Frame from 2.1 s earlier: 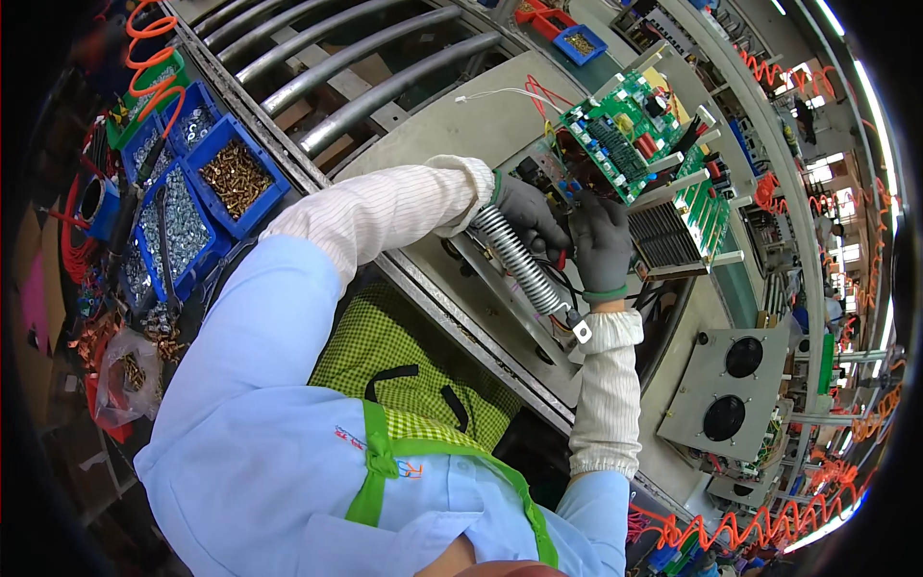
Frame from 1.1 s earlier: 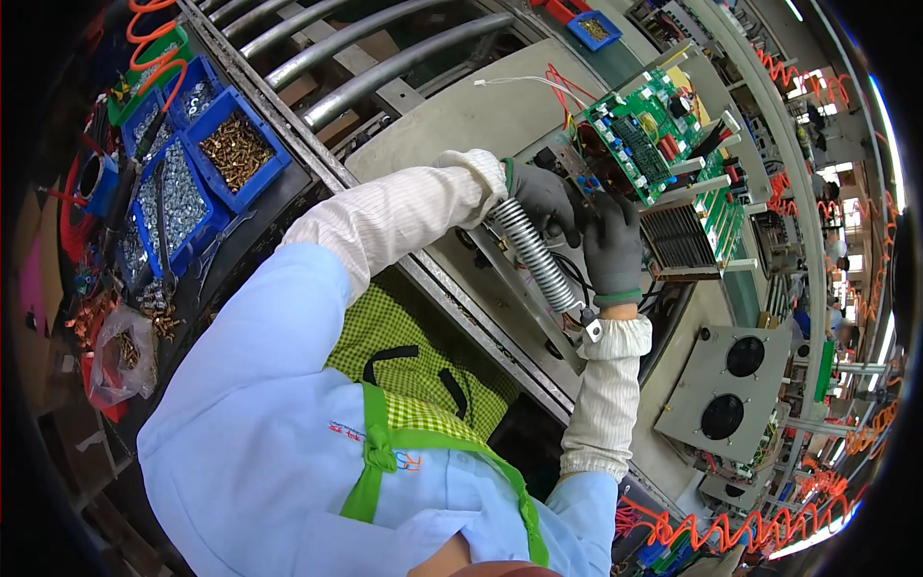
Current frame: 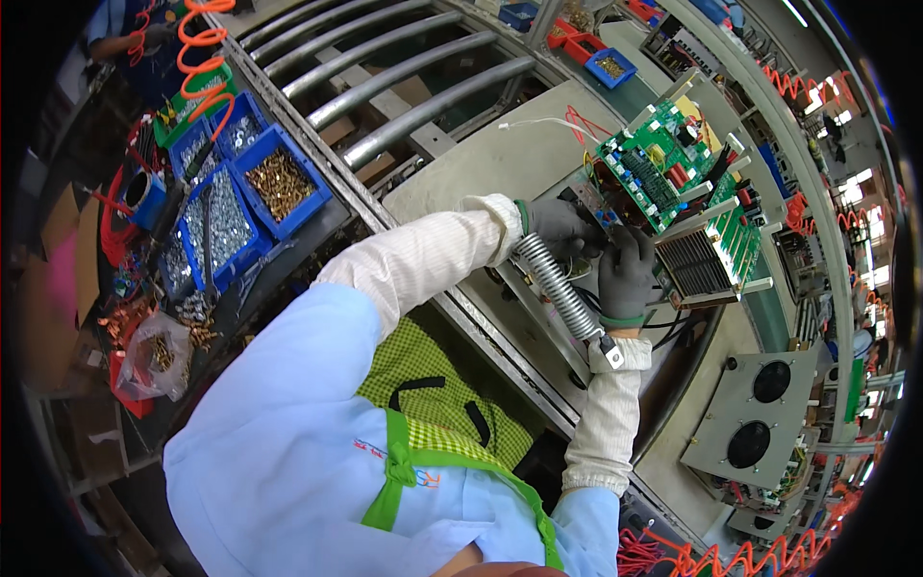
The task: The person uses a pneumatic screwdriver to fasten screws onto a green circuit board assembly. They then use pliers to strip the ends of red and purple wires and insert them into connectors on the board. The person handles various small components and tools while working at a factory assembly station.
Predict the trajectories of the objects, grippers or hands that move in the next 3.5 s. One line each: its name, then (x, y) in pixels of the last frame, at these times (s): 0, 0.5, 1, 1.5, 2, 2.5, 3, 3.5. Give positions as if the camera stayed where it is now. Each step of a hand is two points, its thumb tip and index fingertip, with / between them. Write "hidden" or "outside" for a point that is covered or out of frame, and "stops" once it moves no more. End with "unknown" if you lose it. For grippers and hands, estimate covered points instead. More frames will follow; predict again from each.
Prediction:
left hand: (601, 240)/(608, 241) (577, 248)/(591, 242) (597, 236)/(608, 235) (594, 240)/(599, 242) (592, 243)/(603, 244) (586, 251)/(598, 243) (594, 238)/(601, 244) (597, 236)/(599, 242)

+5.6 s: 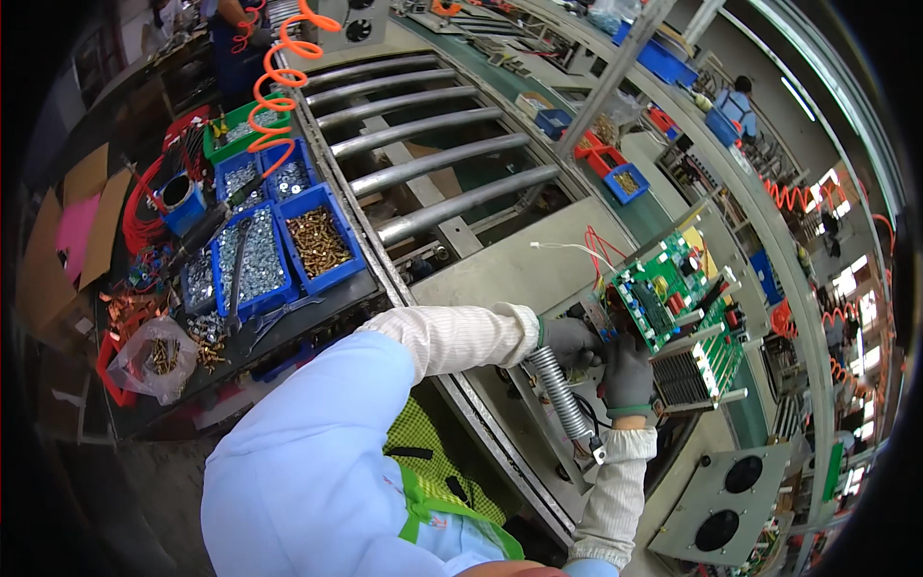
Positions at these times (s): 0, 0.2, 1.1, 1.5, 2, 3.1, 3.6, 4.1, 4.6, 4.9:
left hand: (590, 363)/(597, 365) (586, 358)/(594, 361) (586, 359)/(603, 362) (592, 355)/(605, 354) (587, 360)/(602, 361) (592, 354)/(600, 352) (602, 347)/(610, 349) (596, 351)/(599, 358) (594, 344)/(588, 337) (631, 383)/(630, 369)
right hand: (614, 348)/(619, 341) (613, 346)/(617, 341) (618, 350)/(622, 341) (613, 351)/(619, 340) (615, 351)/(620, 342) (601, 349)/(618, 328) (606, 356)/(614, 343) (641, 385)/(653, 376) (515, 443)/(516, 426) (538, 490)/(548, 477)

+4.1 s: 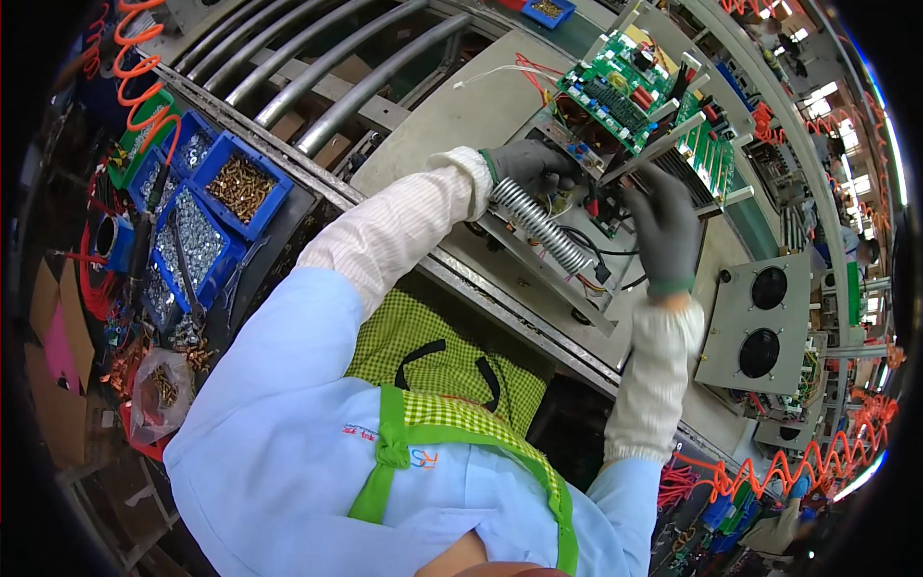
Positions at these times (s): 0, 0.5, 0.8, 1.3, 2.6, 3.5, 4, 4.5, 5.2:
black cable with red sleeve and ring terminal: (593, 206) (593, 206) hidden hidden hidden hidden hidden (579, 197) (593, 186)
left hand: (568, 174)/(574, 181) (560, 164)/(552, 160) (617, 196)/(611, 182) (631, 165)/(606, 157) (603, 151)/(589, 144) (605, 151)/(589, 145) (604, 156)/(584, 146) (566, 201)/(557, 189) (590, 195)/(576, 175)
right hand: (628, 193)/(639, 181) (519, 299)/(514, 281) (557, 345)/(563, 326) (586, 208)/(594, 201) (569, 179)/(575, 171) (570, 178)/(577, 174) (604, 174)/(595, 169) (619, 177)/(604, 166) (587, 179)/(588, 172)

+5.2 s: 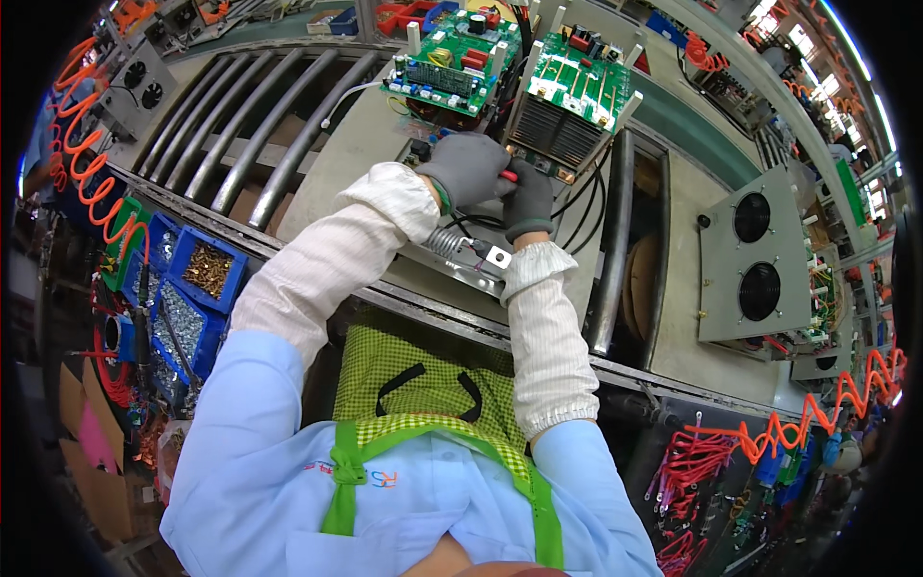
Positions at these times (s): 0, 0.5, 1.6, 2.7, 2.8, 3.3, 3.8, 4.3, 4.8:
left hand: (506, 185)/(488, 171) (515, 184)/(513, 196) (512, 188)/(504, 172) (526, 198)/(513, 171) (530, 198)/(517, 171) (529, 169)/(534, 179) (536, 181)/(535, 177) (537, 203)/(535, 172) (529, 204)/(540, 175)
right hand: (508, 170)/(508, 163) (514, 173)/(514, 162) (521, 173)/(519, 163) (522, 203)/(519, 191) (526, 201)/(525, 188) (538, 156)/(539, 148) (534, 156)/(533, 146) (538, 195)/(538, 183) (539, 190)/(540, 180)

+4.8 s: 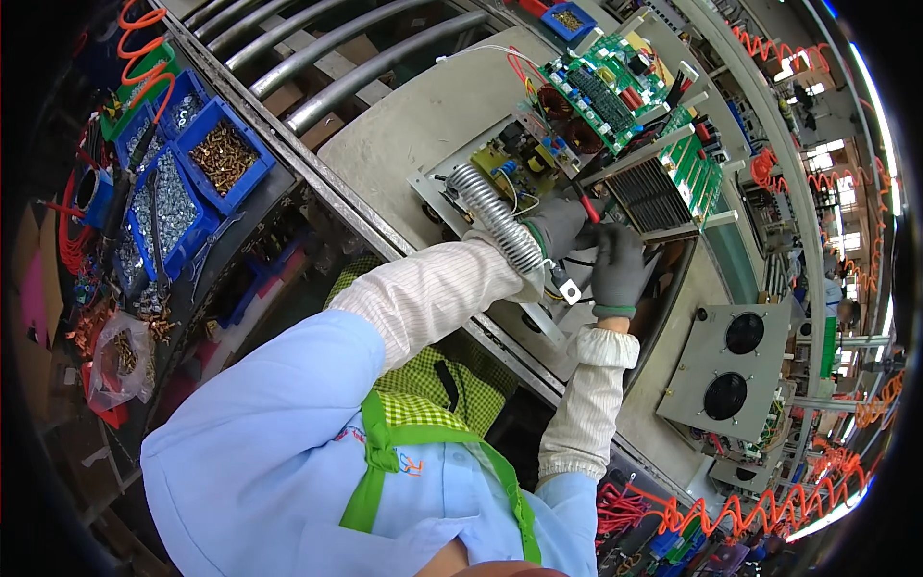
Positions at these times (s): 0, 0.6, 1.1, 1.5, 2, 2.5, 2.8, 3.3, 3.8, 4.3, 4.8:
left hand: (577, 235)/(600, 216) (587, 235)/(587, 228) (590, 236)/(599, 223) (576, 240)/(596, 220) (585, 237)/(600, 218) (586, 235)/(593, 227) (592, 230)/(591, 228) (593, 234)/(590, 232) (601, 285)/(597, 276) (301, 256)/(305, 233) (189, 207)/(188, 195)
right hand: (602, 233)/(605, 225) (611, 193)/(614, 185) (612, 197)/(617, 195) (604, 195)/(613, 205) (606, 197)/(616, 211) (611, 198)/(617, 203) (609, 197)/(619, 208) (612, 201)/(621, 208) (616, 197)/(630, 198) (399, 203)/(392, 171) (238, 166)/(229, 159)

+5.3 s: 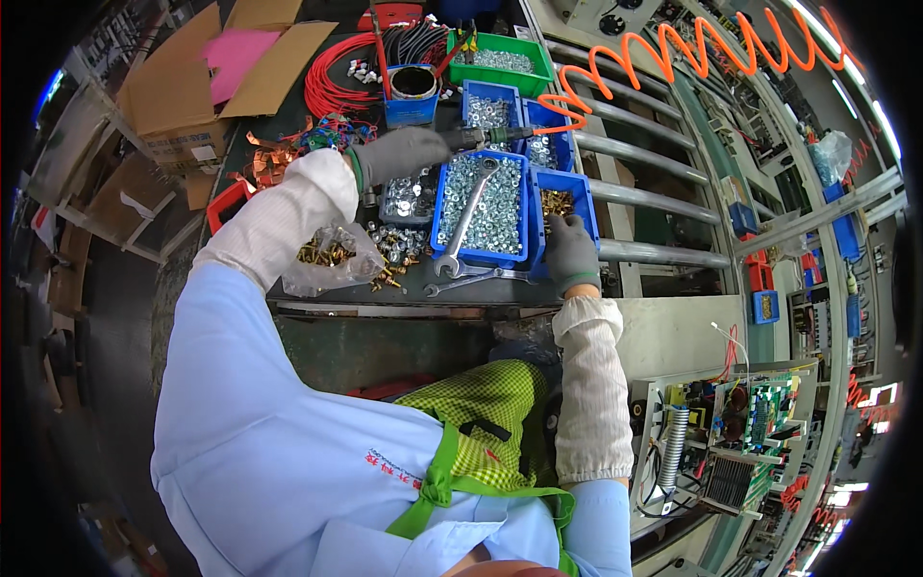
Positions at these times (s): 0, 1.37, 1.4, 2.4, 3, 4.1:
short purple wire with red ends: hidden hidden hidden outside outside (733, 477)
left hand: (447, 168)/(457, 156) (554, 319)/(552, 307) (562, 332)/(560, 321) (639, 364)/(657, 373) (576, 531)/(567, 538) (709, 491)/(694, 487)
right hand: (556, 237)/(551, 221) outside outside outside outside (693, 498)/(699, 490)

